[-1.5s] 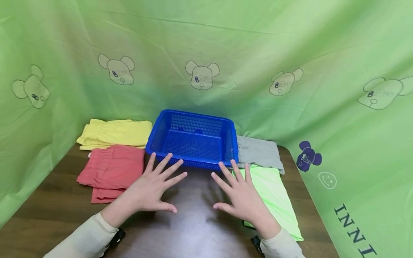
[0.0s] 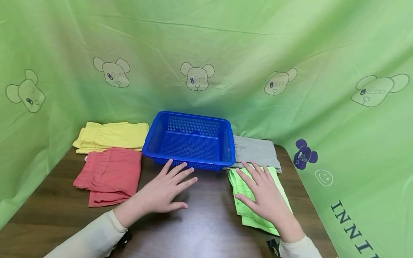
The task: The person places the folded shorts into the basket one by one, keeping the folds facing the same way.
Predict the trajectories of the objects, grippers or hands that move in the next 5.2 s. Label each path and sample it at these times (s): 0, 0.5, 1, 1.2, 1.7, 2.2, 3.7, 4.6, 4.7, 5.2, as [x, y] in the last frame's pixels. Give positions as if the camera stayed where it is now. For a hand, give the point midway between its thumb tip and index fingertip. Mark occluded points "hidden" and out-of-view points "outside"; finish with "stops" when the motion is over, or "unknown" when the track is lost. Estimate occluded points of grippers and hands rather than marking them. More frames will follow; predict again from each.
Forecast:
left hand: [196, 194] [203, 194] [212, 196] [216, 197] [227, 200] [238, 201] [258, 202] [253, 204] stops
right hand: [241, 184] [253, 184] [264, 184] [267, 184] [272, 188] [278, 189] [281, 193] [276, 202] stops

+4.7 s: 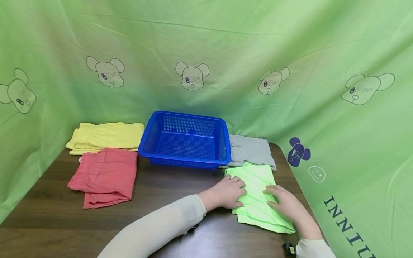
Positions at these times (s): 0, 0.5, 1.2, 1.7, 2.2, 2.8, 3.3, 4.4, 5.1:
neon green folded shorts: [256, 197] [255, 198] [250, 199] [245, 200] [239, 202] [232, 202] [226, 203] [211, 202] [200, 201]
left hand: [249, 202] [247, 203] [241, 205] [236, 206] [229, 208] [223, 209] [216, 208] [200, 207] [189, 206]
right hand: [271, 199] [269, 201] [263, 203] [259, 204] [252, 205] [246, 206] [240, 206] [225, 205] [214, 204]

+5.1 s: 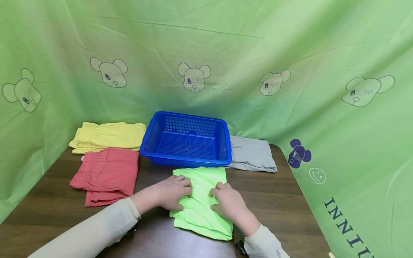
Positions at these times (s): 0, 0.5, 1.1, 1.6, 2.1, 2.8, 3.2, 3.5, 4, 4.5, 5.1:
neon green folded shorts: [201, 201] [195, 200] [188, 199] [184, 199] stops
left hand: [190, 205] [183, 204] [176, 201] [172, 199] [173, 198] [173, 187] [169, 182] [164, 182] [166, 187] [167, 189] [165, 182]
right hand: [215, 204] [209, 202] [203, 202] [202, 202] [202, 202] [206, 198] [211, 192] [216, 191] [216, 195] [213, 196] [211, 196]

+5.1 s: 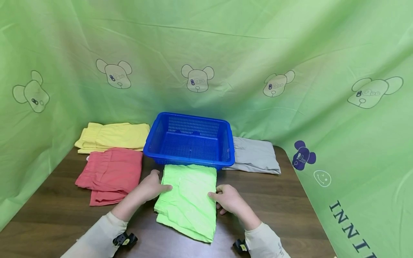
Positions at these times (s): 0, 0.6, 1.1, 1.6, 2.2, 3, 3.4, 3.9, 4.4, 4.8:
left hand: [168, 182] [174, 186] [175, 185] [177, 185] [176, 184] [177, 187] [181, 187] [180, 189] [181, 190] [180, 185]
right hand: [214, 197] [215, 197] [215, 197] [215, 197] [214, 193] [214, 193] [214, 192] [214, 188] stops

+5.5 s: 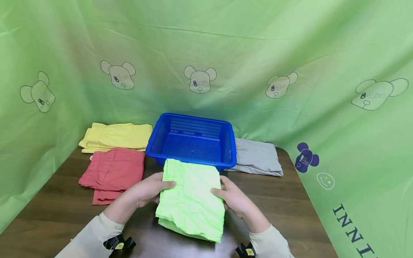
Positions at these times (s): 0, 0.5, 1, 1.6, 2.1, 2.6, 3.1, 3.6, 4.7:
neon green folded shorts: [191, 199] [191, 198] [192, 192] [198, 183] [199, 172] [201, 159] [199, 147] [197, 140] [196, 132]
left hand: [181, 182] [179, 181] [178, 176] [183, 168] [185, 156] [188, 145] [186, 135] [186, 129] [185, 123]
right hand: [215, 185] [216, 186] [219, 178] [225, 170] [228, 158] [230, 147] [227, 137] [225, 130] [222, 124]

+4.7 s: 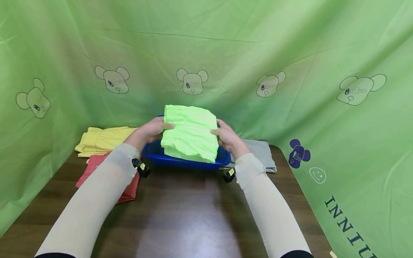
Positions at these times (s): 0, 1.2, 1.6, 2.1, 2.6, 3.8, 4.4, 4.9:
neon green folded shorts: [190, 133] [190, 135] [190, 136] [191, 137] [191, 138] [190, 142] stops
left hand: [179, 123] [180, 126] [181, 128] [182, 130] [178, 130] [177, 137] [177, 140] [176, 142]
right hand: [215, 123] [214, 127] [214, 129] [214, 132] [215, 134] [213, 140] [212, 142] [211, 144]

